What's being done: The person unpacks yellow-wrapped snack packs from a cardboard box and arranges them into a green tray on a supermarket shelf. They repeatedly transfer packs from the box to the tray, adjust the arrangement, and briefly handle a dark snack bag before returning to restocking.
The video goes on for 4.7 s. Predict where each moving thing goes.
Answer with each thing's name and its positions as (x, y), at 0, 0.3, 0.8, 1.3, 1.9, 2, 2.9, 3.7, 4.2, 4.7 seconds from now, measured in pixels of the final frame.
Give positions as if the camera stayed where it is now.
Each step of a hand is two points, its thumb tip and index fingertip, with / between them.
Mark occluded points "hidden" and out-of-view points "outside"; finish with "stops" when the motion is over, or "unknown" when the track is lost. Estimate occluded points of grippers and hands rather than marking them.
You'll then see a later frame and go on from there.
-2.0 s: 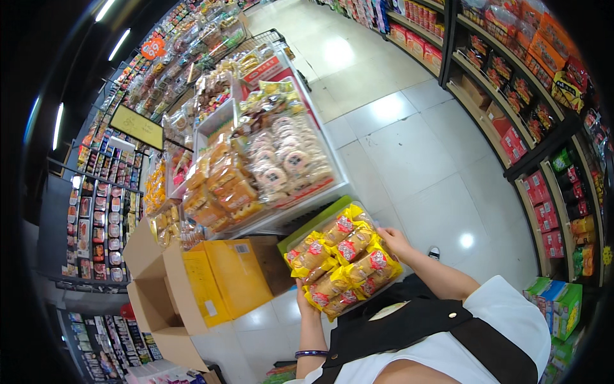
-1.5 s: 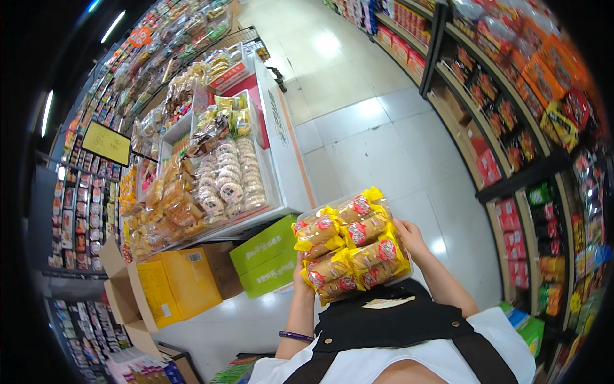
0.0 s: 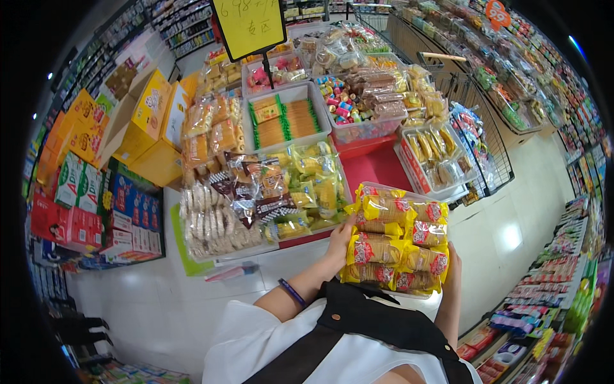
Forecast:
clear tray of yellow snack packs: (398, 240) (403, 222) (400, 205) (406, 196) (413, 188) (414, 185) (387, 168) stops
left hand: (351, 219)/(359, 224) (355, 211)/(361, 216) (351, 206)/(357, 212) (351, 206)/(354, 212) (345, 229)/(343, 233) (351, 245)/(344, 251) (371, 220)/(366, 214) (367, 225)/(361, 216) (354, 223)/(351, 223) (354, 218)/(356, 214)
right hand: (452, 245)/(439, 244) (452, 214)/(439, 217) (438, 187)/(428, 192) (433, 180)/(430, 184) (378, 174)/(359, 172) (381, 173)/(361, 170) (365, 145)/(351, 141) (363, 147)/(350, 142) (445, 34)/(447, 21) (481, 27)/(482, 14)

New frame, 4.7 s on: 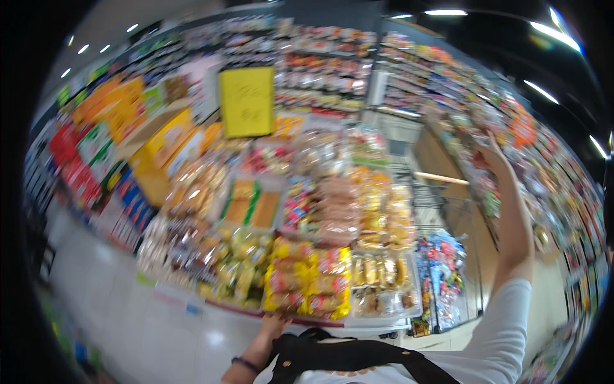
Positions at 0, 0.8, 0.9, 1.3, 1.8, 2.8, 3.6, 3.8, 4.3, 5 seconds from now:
left hand: (280, 310)/(284, 308) (123, 313)/(125, 309) (76, 293)/(77, 287) (56, 288)/(56, 285) (55, 281)/(55, 279) (132, 294)/(135, 290) (113, 288)/(116, 284) (119, 290)/(123, 285) (134, 280)/(137, 280) (186, 235)/(190, 240)
right hand: (478, 149)/(487, 132) (218, 317)/(189, 287) (183, 358)/(158, 332) (113, 376)/(114, 372) (91, 364)/(97, 361) (133, 286)/(135, 290) (118, 279)/(120, 281) (122, 280)/(126, 281) (155, 270)/(160, 268) (206, 254)/(221, 240)

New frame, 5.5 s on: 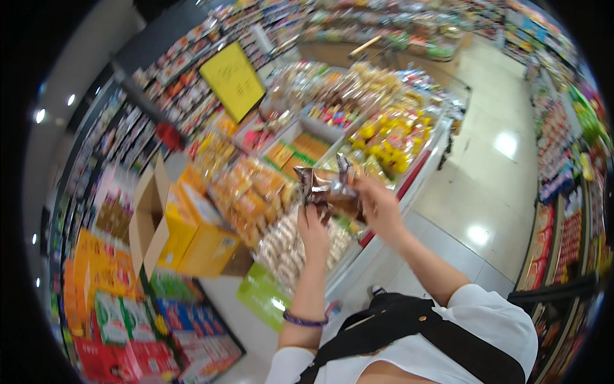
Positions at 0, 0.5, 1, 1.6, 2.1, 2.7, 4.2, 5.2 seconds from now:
dark brown snack bags: (329, 189) (432, 240) (490, 224) (509, 166) (510, 144) (506, 115) (493, 72) (490, 48)
clear plastic bag: hidden hidden hidden (450, 103) (450, 103) (450, 103) (489, 72) (478, 56)
left hand: (308, 207)/(316, 204) (409, 233)/(411, 225) (483, 221)/(484, 222) (504, 159)/(502, 160) (509, 123)/(503, 123) (492, 93)/(488, 93) (487, 54)/(483, 55) (479, 46)/(479, 48)
right hand: (363, 199)/(360, 190) (431, 269)/(436, 267) (519, 230)/(524, 231) (517, 170)/(522, 157) (516, 137)/(513, 140) (512, 108)/(505, 114) (500, 66)/(492, 68) (492, 46)/(489, 47)

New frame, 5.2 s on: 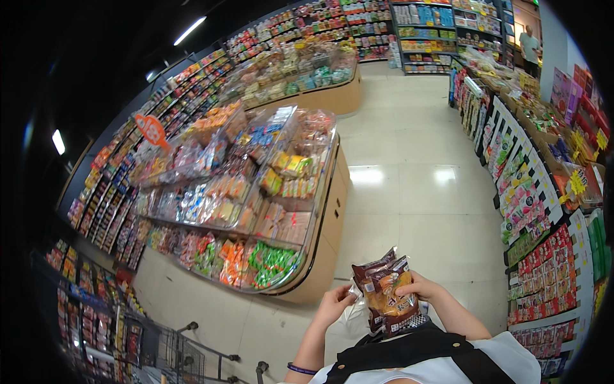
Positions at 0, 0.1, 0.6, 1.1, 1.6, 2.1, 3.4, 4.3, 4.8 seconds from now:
dark brown snack bags: (389, 293) (395, 281) (416, 209) (422, 187) (400, 171) (413, 133) (351, 133) (322, 171) (327, 172)
clear plastic bag: (357, 309) (362, 304) (387, 241) (382, 187) (399, 175) (379, 170) (362, 184) (324, 213) (360, 203)
left hand: (353, 295)/(354, 291) (362, 287)/(363, 284) (385, 219)/(385, 225) (384, 189)/(385, 190) (388, 184)/(390, 183) (357, 161)/(359, 163) (370, 180)/(332, 180) (350, 185)/(312, 190) (323, 189)/(294, 189)
right hand: (397, 295)/(387, 282) (403, 281)/(393, 269) (425, 204)/(413, 200) (430, 178)/(420, 184) (406, 161)/(399, 168) (419, 127)/(410, 129) (361, 124)/(352, 130) (327, 168)/(320, 165) (335, 177)/(323, 171)

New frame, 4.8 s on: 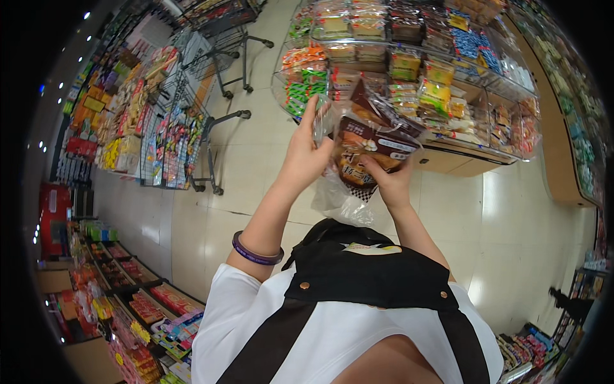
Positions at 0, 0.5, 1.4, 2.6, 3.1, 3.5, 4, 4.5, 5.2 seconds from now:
dark brown snack bags: (372, 142) (406, 158) (405, 130) (428, 165) (474, 230) (494, 230) (504, 249) (508, 243) (433, 230)
clear plastic bag: (341, 197) (352, 196) (403, 210) (423, 231) (472, 224) (497, 226) (505, 247) (509, 241) (427, 215)
left hand: (329, 140)/(320, 96) (367, 132)/(372, 116) (380, 109)/(403, 105) (414, 196)/(426, 161) (451, 202)/(459, 165) (487, 176)/(492, 167) (493, 223)/(503, 218) (520, 233)/(518, 231) (434, 237)/(427, 214)
right hand: (367, 158)/(385, 136) (404, 171)/(417, 142) (437, 209)/(441, 186) (449, 260)/(452, 253) (478, 269)/(478, 264) (512, 270)/(514, 268) (517, 258)/(516, 257) (508, 241)/(509, 234) (437, 195)/(426, 200)

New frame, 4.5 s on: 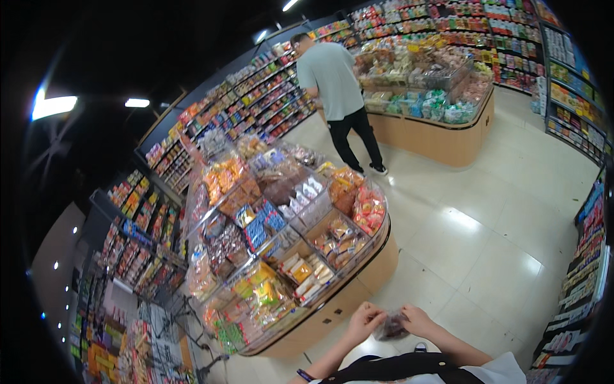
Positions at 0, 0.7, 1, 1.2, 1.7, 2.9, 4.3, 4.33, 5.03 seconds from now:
dark brown snack bags: (390, 327) (301, 380) outside outside (197, 375) (160, 330) (170, 337) (171, 338) (184, 344)
clear plastic bag: (390, 324) (290, 375) outside outside (195, 374) (159, 330) (169, 337) (171, 338) (184, 343)
shopping cart with colorful snacks: outside outside outside outside outside (157, 375) outside outside outside
left hand: (382, 316)/(382, 315) outside/(284, 375) outside outside outside outside (158, 373)/(154, 377) (157, 374)/(153, 377) (174, 370)/(173, 376)
right hand: (397, 321)/(396, 313) (289, 360)/(288, 365) outside outside (194, 369)/(194, 370) (157, 333)/(158, 330) (167, 337)/(171, 338) (168, 338)/(172, 339) (181, 341)/(184, 341)

